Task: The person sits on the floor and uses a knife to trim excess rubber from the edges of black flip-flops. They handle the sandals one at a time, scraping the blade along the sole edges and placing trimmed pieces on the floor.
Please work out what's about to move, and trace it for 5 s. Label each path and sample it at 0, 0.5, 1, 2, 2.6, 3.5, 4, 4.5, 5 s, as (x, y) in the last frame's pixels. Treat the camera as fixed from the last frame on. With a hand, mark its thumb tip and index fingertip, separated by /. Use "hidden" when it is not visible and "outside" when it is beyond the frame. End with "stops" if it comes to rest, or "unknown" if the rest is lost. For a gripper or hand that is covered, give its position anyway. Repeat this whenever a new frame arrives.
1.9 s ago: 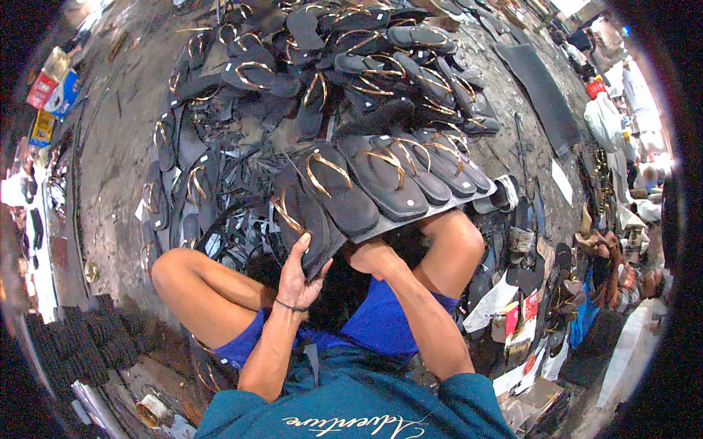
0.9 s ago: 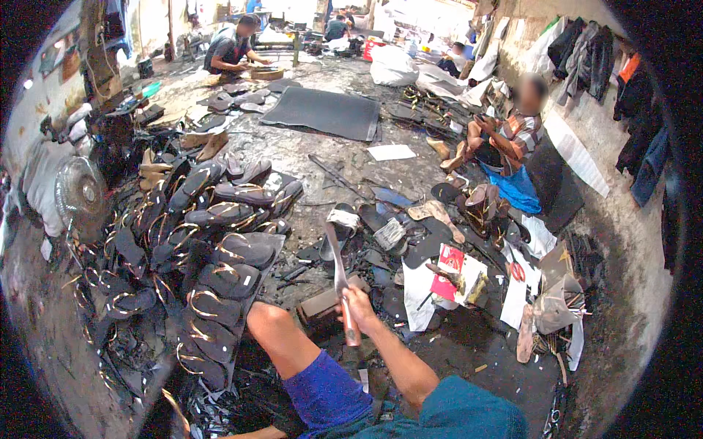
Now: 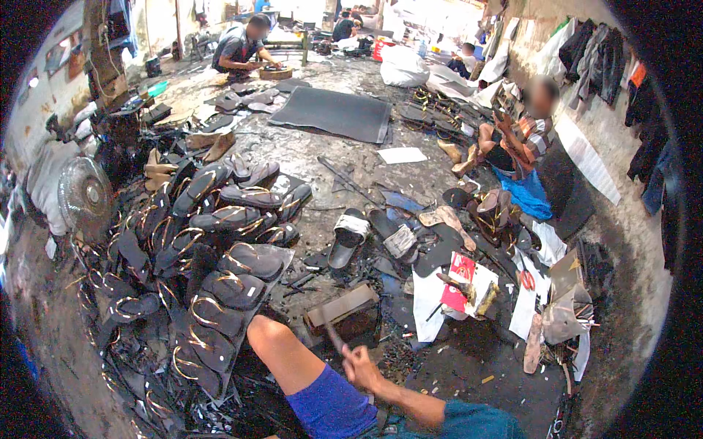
long-bladed knife: (336, 340) (336, 347) outside outside outside outside outside outside outside
right hand: (345, 359)/(345, 342) (359, 370)/(352, 351) outside outside outside outside/(306, 432) outside outside outside

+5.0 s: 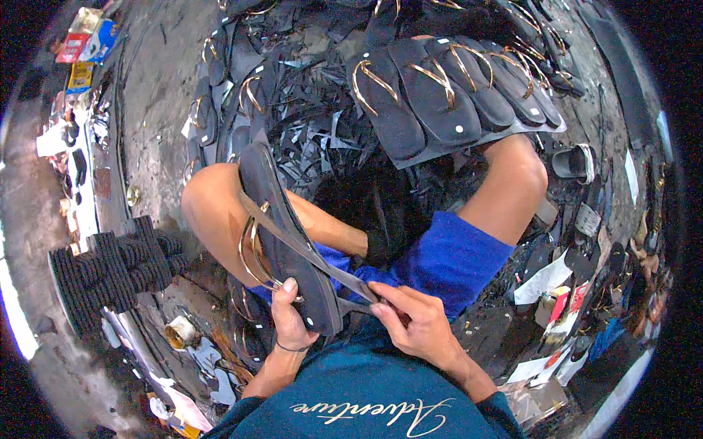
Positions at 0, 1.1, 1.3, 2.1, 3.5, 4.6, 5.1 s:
long-bladed knife: (319, 261) (367, 264) (351, 268) (305, 161) (280, 119) (335, 256) (426, 142)
black flip-flop with gold straps: (286, 241) (275, 201) (273, 210) (247, 263) (261, 211) (279, 216) (268, 62)
left hand: (286, 277)/(308, 264) (273, 226)/(290, 213) (274, 239)/(293, 228) (215, 203)/(224, 179) (297, 336)/(282, 267) (293, 246)/(309, 236) (241, 90)/(292, 70)
right hand: (376, 308)/(376, 284) (412, 315)/(417, 291) (399, 318)/(402, 294) (365, 252)/(368, 215) (379, 225)/(344, 172) (397, 313)/(403, 286) (440, 233)/(435, 208)

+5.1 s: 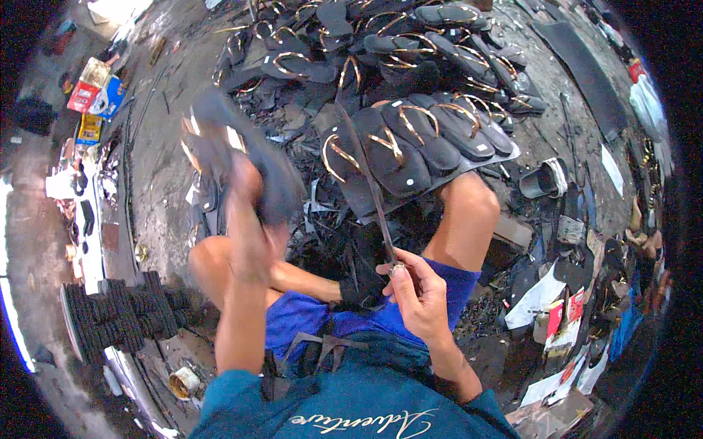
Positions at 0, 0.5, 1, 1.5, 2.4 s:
long-bladed knife: (373, 198) (403, 210) (376, 189) (373, 150) (365, 66)
black flip-flop with gold straps: (345, 162) (347, 149) (344, 158) (358, 173) (292, 215)
rubber sheet with a row of flip-flops: (431, 139) (442, 143) (442, 149) stops
left hand: (227, 175)/(262, 157) (357, 157)/(368, 166) (350, 165)/(361, 171) (365, 183)/(377, 186) (302, 254)/(308, 253)
right hand: (394, 270)/(390, 250) (403, 285)/(410, 263) (384, 246)/(393, 243) (368, 225)/(370, 212) (335, 118)/(322, 138)

